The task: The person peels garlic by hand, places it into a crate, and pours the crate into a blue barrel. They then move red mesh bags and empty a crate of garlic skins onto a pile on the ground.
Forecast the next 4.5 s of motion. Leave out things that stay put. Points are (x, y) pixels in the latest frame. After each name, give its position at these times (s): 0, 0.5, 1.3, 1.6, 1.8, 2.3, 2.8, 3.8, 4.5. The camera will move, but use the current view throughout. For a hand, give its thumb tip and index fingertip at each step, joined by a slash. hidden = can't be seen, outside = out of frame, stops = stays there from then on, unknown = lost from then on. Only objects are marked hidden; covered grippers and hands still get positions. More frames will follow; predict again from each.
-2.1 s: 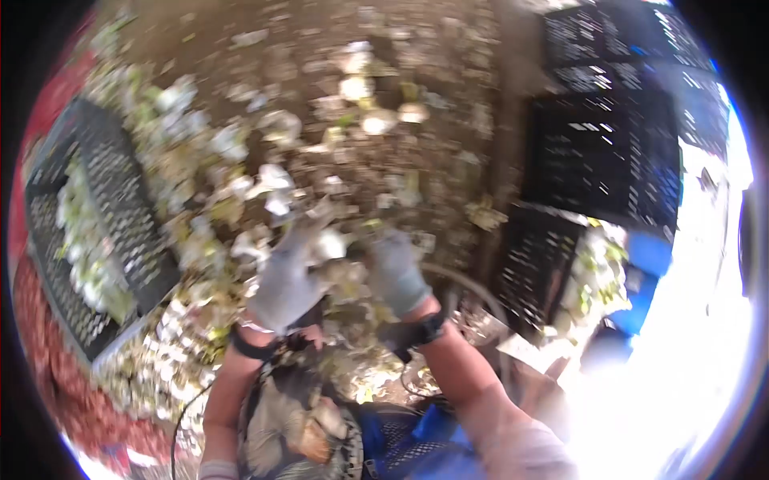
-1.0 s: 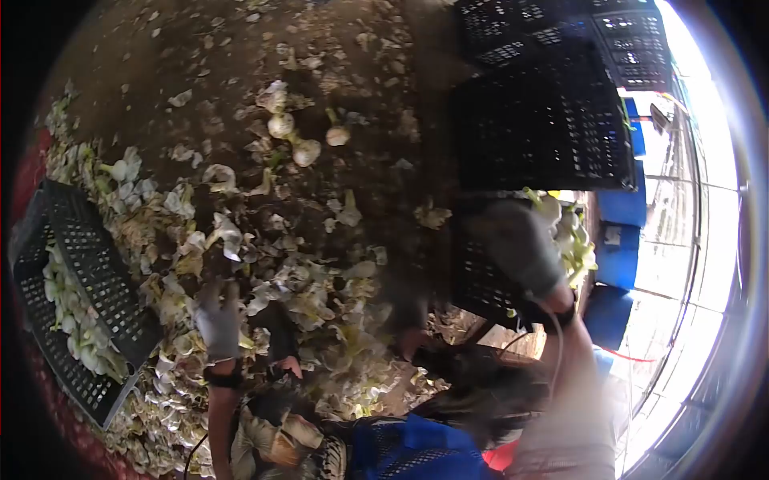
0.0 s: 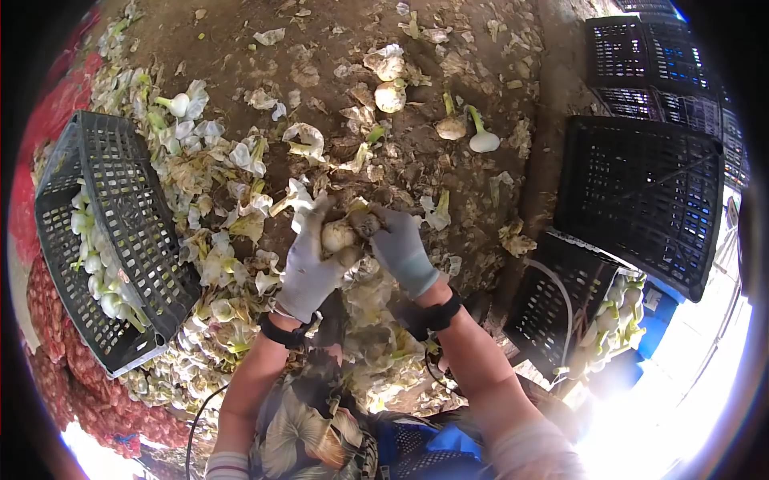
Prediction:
large garlic bulb with green stem: (340, 235) (331, 246) (334, 310) (341, 302) (389, 256) (359, 287) (359, 289) (343, 279) (329, 300)
left hand: (349, 245)/(330, 200) (330, 253)/(322, 213) (315, 271)/(354, 277) (328, 272)/(339, 269) (326, 310)/(323, 309) (337, 294)/(339, 269) (342, 294)/(338, 269) (349, 300)/(336, 252) (323, 300)/(346, 288)
right hand: (365, 222)/(361, 216) (355, 241)/(352, 228) (373, 264)/(358, 244) (363, 292)/(360, 271) (416, 258)/(414, 239) (376, 308)/(373, 292) (387, 296)/(383, 278) (375, 276)/(373, 269) (366, 291)/(350, 268)

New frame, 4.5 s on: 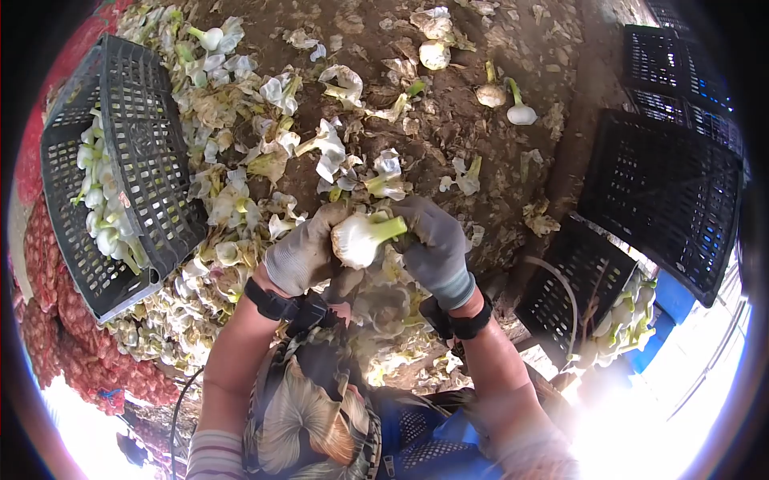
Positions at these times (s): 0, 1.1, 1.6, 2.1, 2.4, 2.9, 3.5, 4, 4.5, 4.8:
large garlic bulb with green stem: (358, 240) (397, 246) (641, 360) (645, 358) hidden hidden hidden hidden hidden hidden
brownish garlic bulb with green stem: (491, 94) (491, 94) (491, 94) (491, 94) (491, 94) (488, 93) (376, 172) (370, 183) (380, 236) (367, 221)
left hand: (354, 236)/(377, 231) (377, 263)/(380, 221) (321, 246)/(312, 226) (275, 280)/(269, 268) (316, 274)/(308, 272) (373, 209)/(372, 192) (392, 184)/(381, 147) (376, 196)/(367, 153) (370, 205)/(391, 217) (345, 194)/(363, 198)
right hand: (398, 237)/(386, 208) (435, 248)/(418, 230) (627, 386)/(636, 378) (637, 368)/(641, 364) (677, 344)/(679, 334) (496, 109)/(496, 85) (419, 166)/(416, 145) (397, 185)/(392, 170) (395, 192)/(397, 165) (398, 218)/(400, 196)

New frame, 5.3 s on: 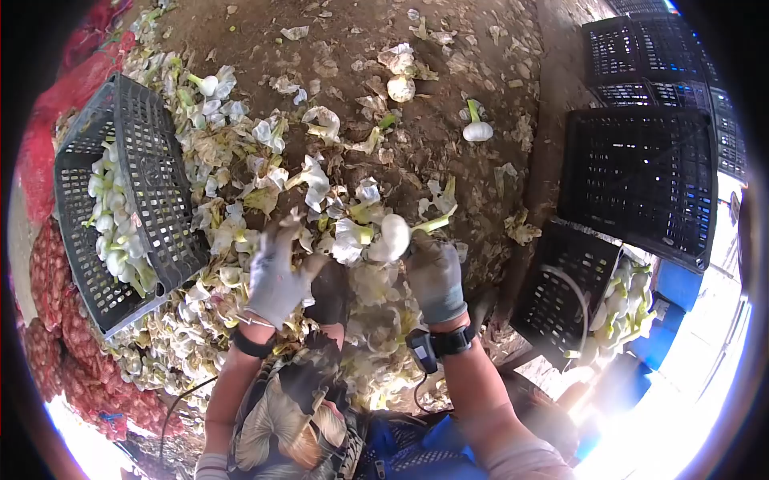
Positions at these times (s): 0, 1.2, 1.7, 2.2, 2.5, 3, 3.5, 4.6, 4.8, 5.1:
brownish garlic bulb with green stem: (392, 238) (633, 297) hidden hidden hidden hidden hidden hidden hidden hidden
cream garlic bulb with stem: (401, 89) (401, 89) (401, 89) (397, 88) (360, 179) (347, 207) (341, 253) (361, 245) (356, 255) (369, 257)
left hand: (319, 256)/(301, 228) (400, 315)/(398, 295) (399, 305)/(392, 286) (371, 256)/(366, 244) (354, 202)/(333, 156) (348, 215)/(333, 177) (333, 227)/(344, 236) (350, 255)/(346, 221) (335, 262)/(344, 234) (333, 269)/(341, 241)
right hand: (431, 244)/(413, 231) (641, 325)/(649, 314) (675, 313)/(675, 309) (403, 90)/(410, 63) (381, 130)/(376, 115) (378, 200)/(372, 190) (364, 221)/(348, 197) (381, 229)/(383, 225) (360, 258)/(368, 237) (392, 253)/(394, 243)

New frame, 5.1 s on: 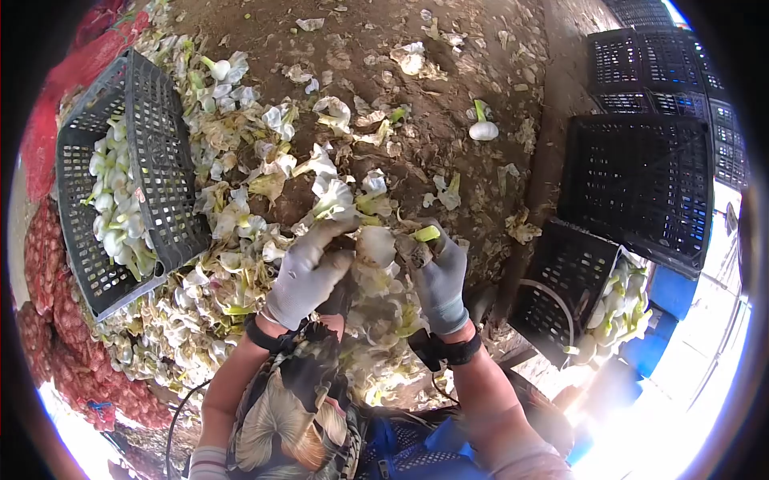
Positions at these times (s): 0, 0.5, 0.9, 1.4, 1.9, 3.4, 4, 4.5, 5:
cream garlic bulb with stem: (376, 245) (414, 241) (440, 259) (453, 278) (426, 280) hidden hidden hidden hidden
small garlic bulb with stem: (411, 64) (411, 64) (411, 64) (411, 64) (411, 64) (413, 63) (344, 177) (347, 187) (350, 232)
left hand: (344, 252)/(352, 225) (372, 277)/(355, 266) (388, 275)/(391, 259) (411, 302)/(407, 291) (405, 287)/(401, 282) (357, 228)/(354, 216) (354, 177)/(347, 164) (355, 196)/(348, 170) (349, 227)/(357, 212)
right hand: (404, 237)/(405, 229) (445, 225)/(439, 230) (477, 257)/(456, 252) (489, 272)/(466, 263) (455, 276)/(436, 268) (415, 69)/(429, 54) (375, 169)/(384, 135) (383, 186)/(380, 182) (376, 219)/(369, 190)

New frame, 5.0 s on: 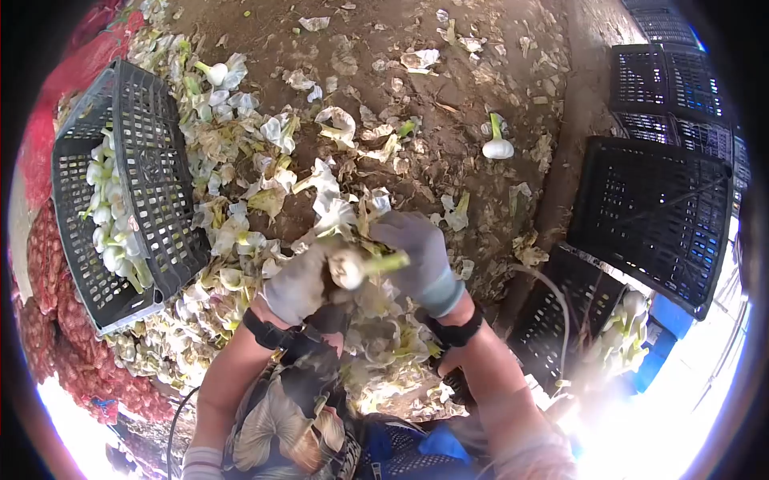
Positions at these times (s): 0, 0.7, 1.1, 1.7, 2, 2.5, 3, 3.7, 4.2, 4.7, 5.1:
small garlic bulb with stem: (348, 268) (377, 271) (380, 282) (391, 259) (378, 257) hidden hidden hidden hidden hidden hidden
peeled white garlic bulb with green stem: (497, 148) (497, 148) (497, 148) (497, 148) (497, 148) (492, 152) (591, 330) (614, 369) hidden hidden hidden
left hand: (347, 268)/(356, 249) (315, 263)/(325, 244) (353, 281)/(348, 245) (372, 282)/(361, 277) (351, 276)/(338, 222) (120, 239)/(92, 234) (141, 227)/(114, 216) (112, 320)/(87, 287) outside outside outside
right hand: (376, 258)/(370, 228) (413, 253)/(399, 246) (415, 267)/(407, 258) (428, 254)/(399, 236) (411, 254)/(392, 230) (488, 156)/(495, 148) (583, 349)/(608, 324) (599, 375)/(607, 368) outside outside outside

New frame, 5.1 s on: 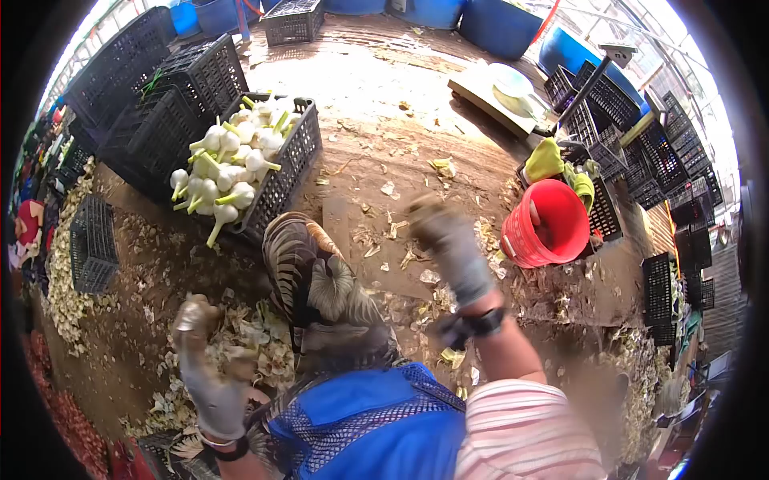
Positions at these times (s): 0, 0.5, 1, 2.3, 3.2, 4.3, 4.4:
left hand: (248, 351)/(204, 308) (105, 451)/(88, 435) outside (117, 281)/(115, 270) unknown
right hand: (428, 220)/(420, 211) (448, 190)/(447, 184) (309, 265)/(302, 264) (136, 255)/(140, 261) unknown

